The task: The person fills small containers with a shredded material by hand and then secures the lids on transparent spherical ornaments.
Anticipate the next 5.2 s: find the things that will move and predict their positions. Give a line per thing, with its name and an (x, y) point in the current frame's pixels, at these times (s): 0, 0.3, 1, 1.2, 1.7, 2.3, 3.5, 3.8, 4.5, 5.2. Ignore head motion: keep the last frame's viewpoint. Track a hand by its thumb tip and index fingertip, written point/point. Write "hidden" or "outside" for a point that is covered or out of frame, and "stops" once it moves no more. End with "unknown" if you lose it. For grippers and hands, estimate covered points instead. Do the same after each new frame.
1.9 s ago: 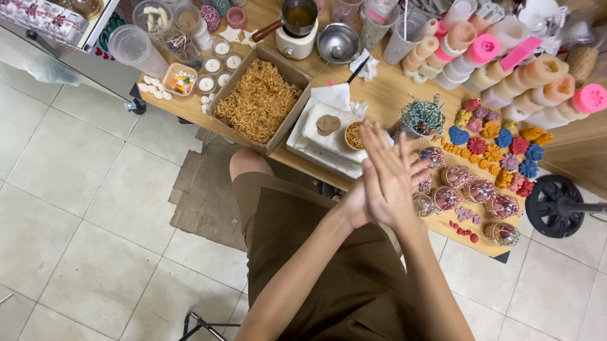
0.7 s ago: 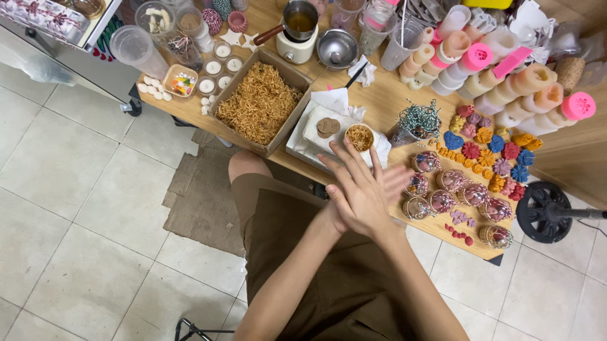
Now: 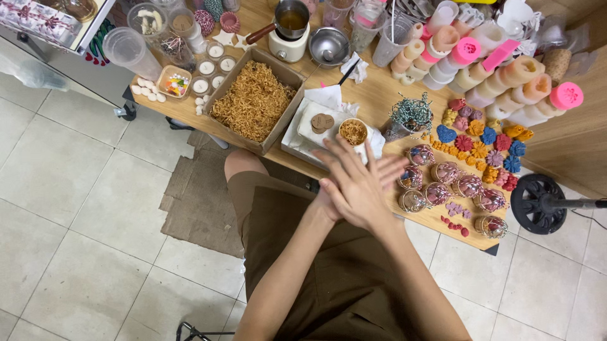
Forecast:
wad of tan shredded paper: hidden (344, 187) (363, 159) (358, 159) (361, 151) (360, 155) (351, 128) (348, 131) stops
left hand: (354, 151)/(397, 154) (349, 148)/(384, 147) (361, 162)/(360, 154) (352, 158)/(349, 149) (355, 160)/(352, 154) (351, 155)/(352, 148) (345, 169)/(346, 139) (344, 169)/(342, 142) (345, 169)/(348, 142) (346, 164)/(349, 140)
right hand: (321, 181)/(317, 151) (347, 181)/(352, 156) (366, 165)/(367, 158) (368, 161)/(366, 158) (368, 162)/(371, 146) (367, 159)/(364, 152) (362, 153)/(354, 134) (359, 153)/(352, 138) (364, 153)/(353, 133) (374, 141)/(363, 133)

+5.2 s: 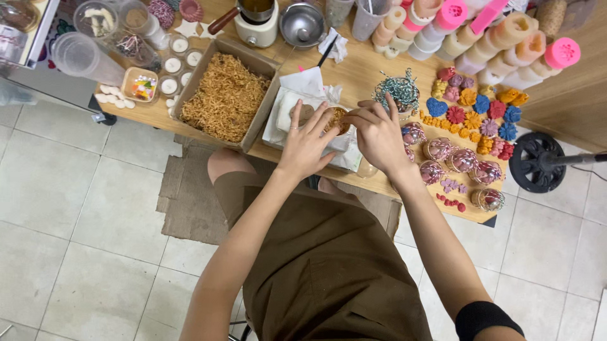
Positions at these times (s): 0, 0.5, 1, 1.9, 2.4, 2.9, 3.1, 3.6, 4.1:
tuft of tan shredded paper: hidden hidden hidden (221, 91) outside (277, 115) (313, 130) (334, 142) hidden
left hand: (332, 155)/(334, 129) (271, 124)/(254, 103) (206, 138)/(194, 128) (233, 104)/(222, 83) (222, 116)/(217, 100) (247, 91)/(269, 64) (294, 98)/(307, 74) (324, 128)/(340, 106) (328, 135)/(357, 123)
right hand: (359, 129)/(347, 121) (372, 104)/(354, 90) (235, 110)/(226, 86) (223, 90)/(223, 84) outside (297, 111)/(293, 106) (319, 132)/(320, 119) (345, 122)/(348, 86) (352, 140)/(356, 98)

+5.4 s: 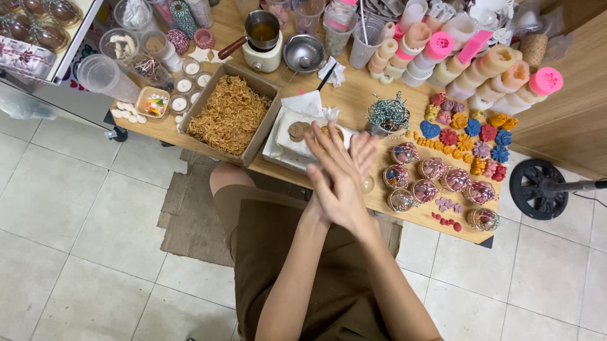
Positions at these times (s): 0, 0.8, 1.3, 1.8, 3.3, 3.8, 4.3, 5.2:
tuft of tan shredded paper: hidden hidden hidden hidden (320, 150) (334, 149) (338, 159) (339, 132)
left hand: (336, 148)/(359, 128) (334, 147)/(366, 138) (334, 146)/(374, 137) (320, 147)/(350, 132) (307, 142)/(312, 134) (325, 152)/(327, 150) (334, 164)/(334, 160) (310, 153)/(300, 141)
right hand: (312, 171)/(310, 139) (345, 158)/(335, 132) (327, 167)/(316, 139) (298, 179)/(305, 136) (323, 160)/(322, 144) (333, 159)/(335, 148) (343, 165)/(343, 159) (349, 135)/(354, 127)

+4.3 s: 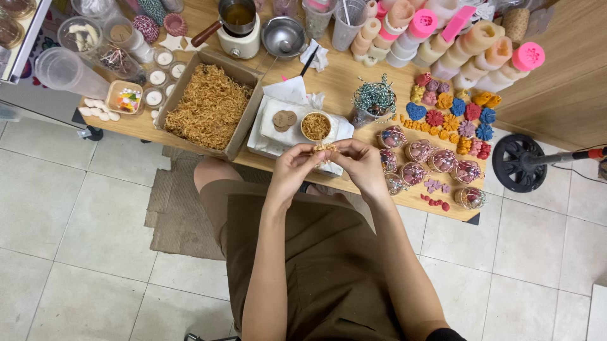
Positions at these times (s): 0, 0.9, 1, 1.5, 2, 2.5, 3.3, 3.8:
tuft of tan shredded paper: (324, 149) (324, 119) (319, 121) (318, 125) (318, 120) (319, 120) (324, 135) (324, 135)
small yellow wax figure: (463, 95) (463, 95) (463, 95) (463, 95) (463, 95) (463, 95) (463, 95) (433, 131)
left hand: (321, 154)/(321, 149) (295, 143)/(284, 131) (299, 146)/(291, 132) (318, 157)/(314, 130) (320, 159)/(316, 130) (320, 158)/(320, 136) (335, 166)/(333, 134) (322, 266)/(309, 233)
right hand: (330, 154)/(330, 148) (335, 122)/(340, 113) (328, 121)/(332, 114) (330, 127)/(328, 117) (326, 139)/(321, 125) (330, 143)/(322, 129) (463, 118)/(473, 112) (424, 131)/(442, 129)

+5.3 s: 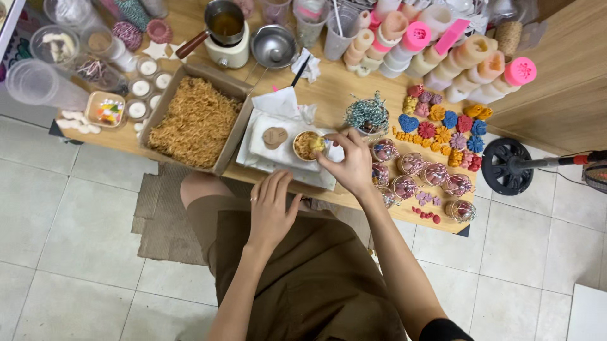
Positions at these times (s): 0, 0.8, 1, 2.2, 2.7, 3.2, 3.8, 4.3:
small yellow wax figure: (318, 145) (302, 139) stops
round brown kraft tag: (277, 135) (277, 135) (277, 135) (273, 132) (310, 182) (312, 137) (306, 144) (306, 145)
left hand: (298, 195)/(289, 175) (300, 168)/(294, 149) (298, 168)/(292, 148) (274, 141)/(264, 120) (309, 195)/(312, 165) (301, 176)/(296, 151) stops
right hand: (320, 155)/(326, 138) (302, 151)/(307, 132) (302, 150)/(306, 133) (328, 153)/(335, 133) (318, 180)/(314, 170) (322, 137)/(321, 132) (314, 145)/(314, 139) (316, 147)/(314, 138)

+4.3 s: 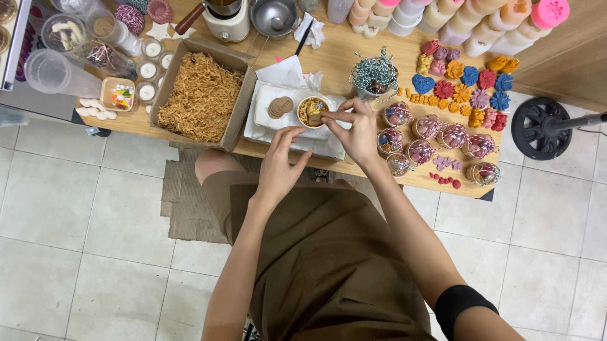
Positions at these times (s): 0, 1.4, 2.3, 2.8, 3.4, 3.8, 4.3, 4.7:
small round paper cup: (313, 112) (313, 112) (311, 113) (311, 112) (313, 112) (313, 114) (320, 106) (327, 102)
clear plastic dome lid: (351, 157) (313, 114) (310, 110) (310, 109) (311, 109) (312, 111) (321, 103) (328, 99)
small yellow wax figure: (313, 109) (313, 109) (310, 110) (310, 109) (311, 108) (312, 110) (321, 102) (329, 99)
round brown kraft tag: (315, 119) (310, 120) hidden hidden (309, 116) (311, 119) (323, 108) hidden
left hand: (310, 154)/(303, 128) (292, 128)/(288, 114) (300, 115)/(301, 108) (300, 115)/(300, 107) (303, 121)/(294, 107) (311, 127)/(295, 108) (313, 121)/(302, 100) (334, 114)/(328, 95)
right hand: (325, 122)/(324, 111) (322, 130)/(317, 96) (313, 128)/(301, 96) (311, 127)/(298, 96) (317, 135)/(316, 80) (319, 129)/(327, 86) (413, 66)/(416, 62) (403, 59)/(406, 54)

